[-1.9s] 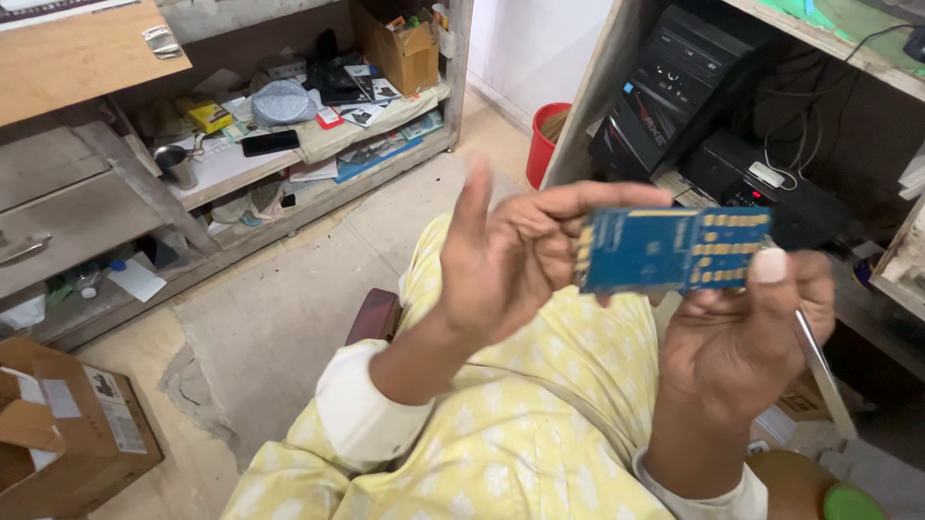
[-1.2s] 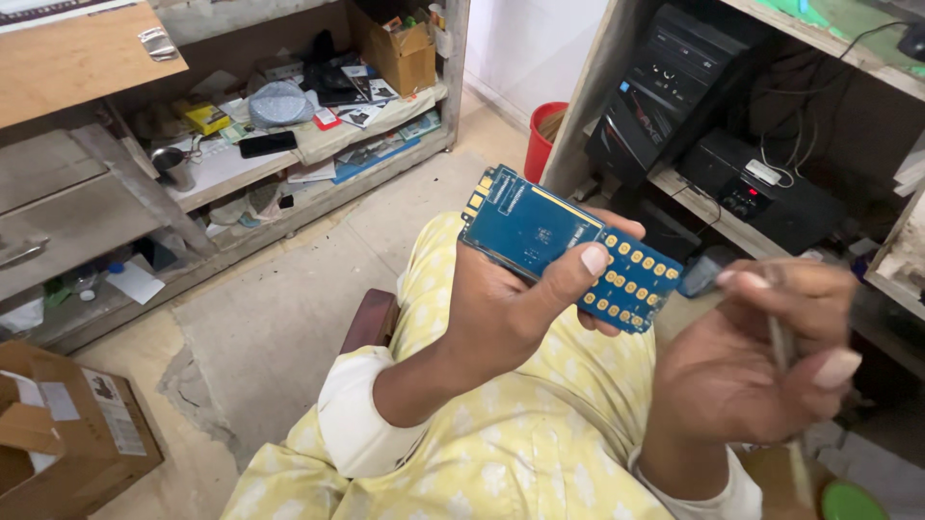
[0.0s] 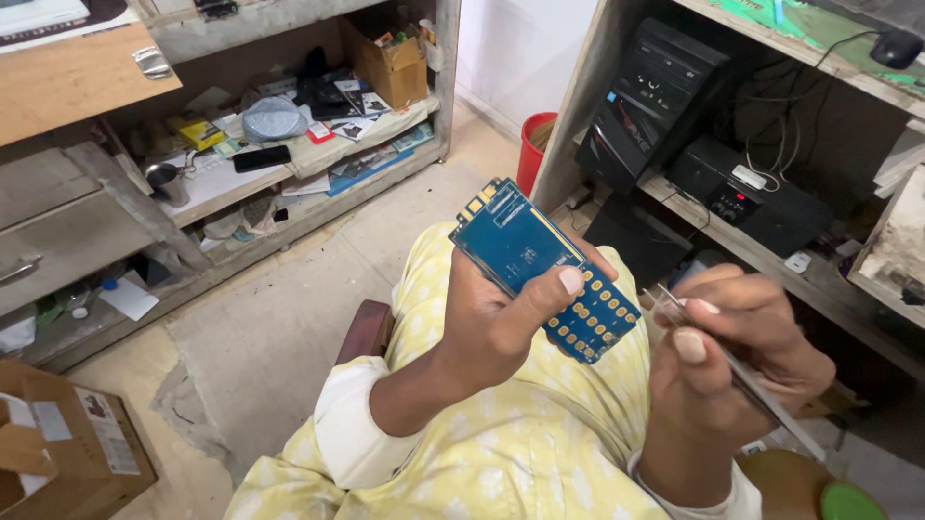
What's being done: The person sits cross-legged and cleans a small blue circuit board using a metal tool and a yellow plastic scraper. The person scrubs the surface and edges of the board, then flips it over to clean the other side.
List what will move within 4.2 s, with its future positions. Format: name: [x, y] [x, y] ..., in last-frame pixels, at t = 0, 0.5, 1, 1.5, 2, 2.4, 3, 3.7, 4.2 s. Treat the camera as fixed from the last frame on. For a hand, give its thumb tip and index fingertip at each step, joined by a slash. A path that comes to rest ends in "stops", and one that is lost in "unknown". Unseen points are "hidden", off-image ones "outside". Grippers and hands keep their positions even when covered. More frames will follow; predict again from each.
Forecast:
blue circuit board: [545, 270] [524, 268] [519, 266] [514, 262] stops
metal tweezers: [740, 373] [656, 394] [639, 390] [644, 379] [639, 374] stops
left hand: [570, 272]/[590, 268] [549, 264]/[568, 273] [547, 261]/[567, 268] [543, 255]/[562, 262] stops
right hand: [687, 332]/[690, 314] [608, 341]/[633, 337] [596, 327]/[620, 333] [593, 318]/[617, 318] [588, 316]/[612, 319] [585, 318]/[609, 319] [588, 312]/[611, 314] stops

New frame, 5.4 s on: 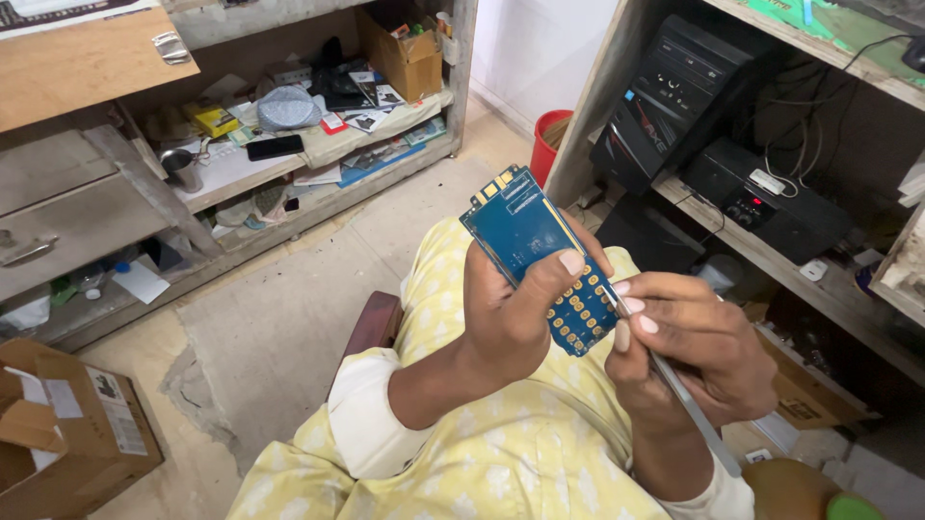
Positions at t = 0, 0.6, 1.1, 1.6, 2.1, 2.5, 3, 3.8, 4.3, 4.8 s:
blue circuit board: [543, 261] [550, 260] [550, 260] [556, 269] stops
metal tweezers: [671, 378] [672, 397] [695, 386] [678, 377] [688, 373] [686, 373] [684, 376] [674, 375] [678, 371] [671, 375]
left hand: [570, 254]/[591, 265] [580, 253]/[596, 264] [577, 255]/[593, 266] [577, 259]/[599, 270] stops
right hand: [620, 314]/[645, 318] [646, 353]/[696, 343] [672, 311]/[707, 316] [631, 325]/[661, 325] [627, 320]/[654, 316] [618, 329]/[653, 316] [619, 343]/[649, 321] [611, 336]/[644, 320] stops

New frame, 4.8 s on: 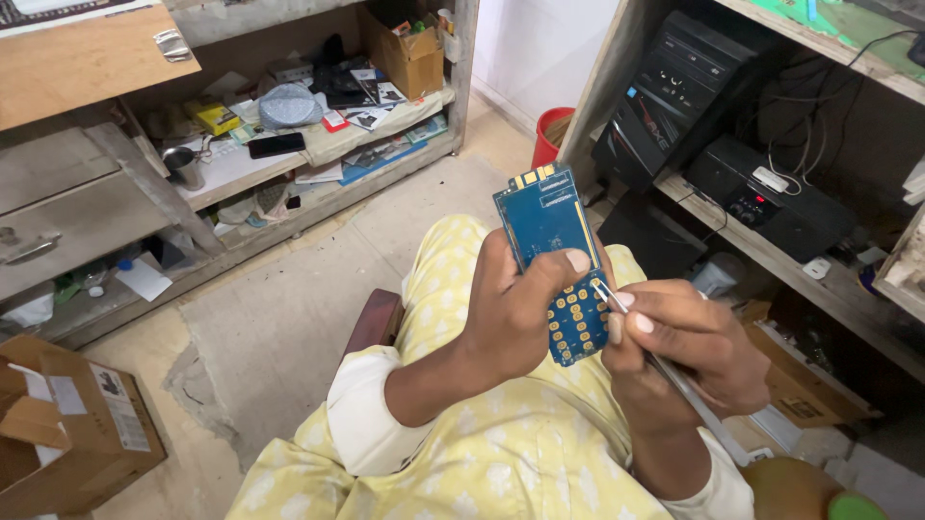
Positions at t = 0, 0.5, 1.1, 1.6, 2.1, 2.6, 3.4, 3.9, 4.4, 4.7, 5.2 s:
blue circuit board: [555, 264] [555, 262] [556, 262] [554, 261] [554, 263] [554, 265] [555, 266] [564, 263] [580, 270] stops
metal tweezers: [671, 374] [667, 375] [669, 374] [665, 374] [664, 374] [664, 377] [666, 377] [684, 373] [720, 368] [729, 350] [699, 390]
left hand: [571, 258]/[600, 275] [571, 256]/[596, 274] [575, 255]/[595, 268] [570, 255]/[595, 268] [571, 256]/[595, 270] [572, 257]/[594, 270] [573, 257]/[595, 264] [574, 256]/[597, 268] [593, 256]/[593, 268] [590, 267]/[604, 270] [577, 265]/[585, 274]
right hand: [607, 339]/[640, 319] [602, 327]/[635, 323] [603, 328]/[639, 321] [604, 316]/[634, 318] [605, 313]/[636, 316] [604, 319]/[637, 320] [605, 337]/[637, 322] [623, 311]/[647, 308] [656, 314]/[674, 306] [732, 382]/[723, 303] [681, 407]/[679, 337]

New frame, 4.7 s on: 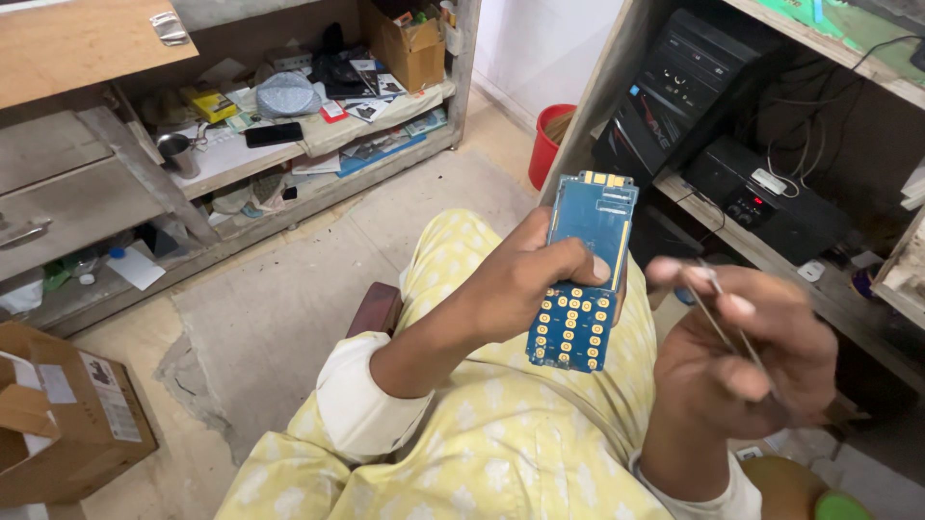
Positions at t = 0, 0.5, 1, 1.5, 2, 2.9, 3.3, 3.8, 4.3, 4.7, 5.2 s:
metal tweezers: [734, 344] [703, 383] [731, 369] [709, 372] [697, 371] [689, 379] [698, 366] stops
left hand: [594, 260]/[607, 264] [581, 258]/[588, 268] [589, 259]/[605, 260] [584, 263]/[587, 267] [580, 258]/[587, 268] [583, 261]/[587, 273] [585, 257]/[589, 269] stops
right hand: [737, 375]/[729, 296] [685, 399]/[684, 331] [655, 327]/[668, 321] [629, 324]/[652, 318] [619, 324]/[637, 310] [611, 342]/[631, 315] [619, 320]/[639, 312] [618, 335]/[639, 309] [617, 329]/[641, 308] [620, 304]/[637, 308] [615, 322]/[638, 309]

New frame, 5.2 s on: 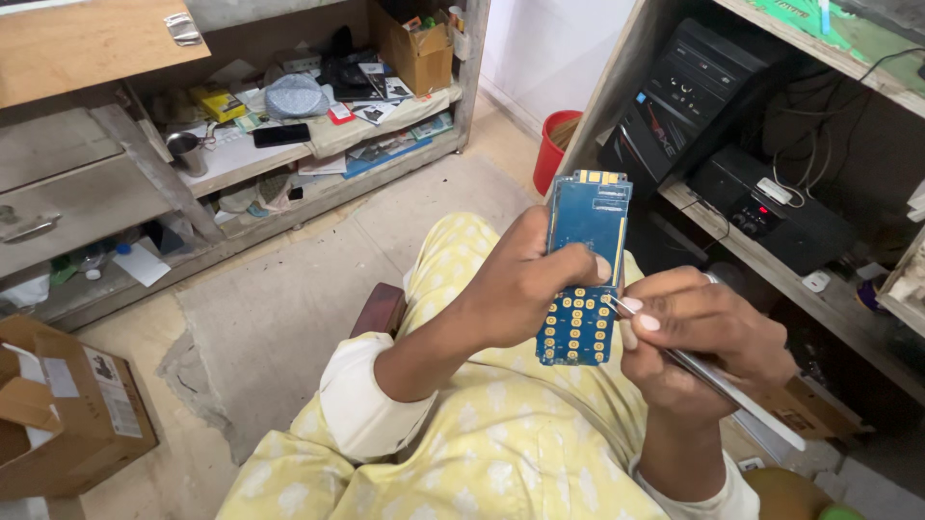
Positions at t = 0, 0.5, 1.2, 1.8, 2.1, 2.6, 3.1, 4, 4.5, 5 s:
metal tweezers: [705, 374] [700, 374] [693, 379] [705, 367] [725, 377] [715, 389] [804, 353] [726, 380] [703, 394] [705, 390]
left hand: [596, 258]/[598, 267] [596, 256]/[602, 270] [600, 261]/[606, 270] [596, 255]/[600, 268] [597, 250]/[596, 269] [593, 248]/[592, 260] [592, 249]/[604, 253] [593, 254]/[595, 233] [594, 258]/[595, 237] [598, 268]/[601, 258]
right hand: [623, 326]/[646, 313] [625, 317]/[658, 311] [621, 340]/[646, 319] [630, 311]/[654, 308] [684, 342]/[729, 316] [677, 325]/[711, 314] [732, 318]/[766, 302] [651, 329]/[678, 322] [625, 323]/[655, 321] [623, 339]/[648, 316]

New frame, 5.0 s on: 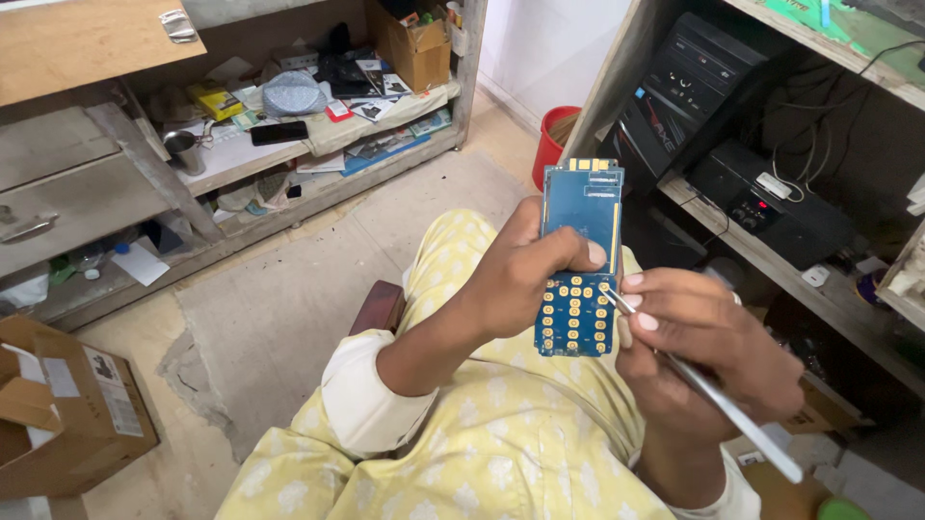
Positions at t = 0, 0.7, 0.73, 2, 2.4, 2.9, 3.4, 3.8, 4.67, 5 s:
blue circuit board: [580, 257] [580, 255] [580, 254] [579, 251] [580, 251] [579, 253] [571, 249] [573, 253] [586, 252] [610, 247]
metal tweezers: [702, 384] [704, 372] [700, 373] [691, 377] [691, 379] [684, 382] [722, 383] [723, 373] [739, 369] [743, 364]
left hand: [595, 264]/[599, 254] [587, 246]/[599, 255] [587, 246]/[598, 255] [589, 240]/[591, 249] [589, 242]/[591, 256] [590, 245]/[599, 262] [586, 237]/[587, 245] [584, 236]/[585, 249] [581, 237]/[605, 258] [605, 238]/[644, 251]
right hand: [619, 334]/[645, 311] [626, 304]/[646, 297] [626, 303]/[646, 298] [618, 320]/[649, 302] [609, 303]/[643, 286] [610, 310]/[637, 305] [682, 328]/[723, 314] [673, 307]/[693, 297] [669, 292]/[691, 293] [676, 290]/[694, 293]

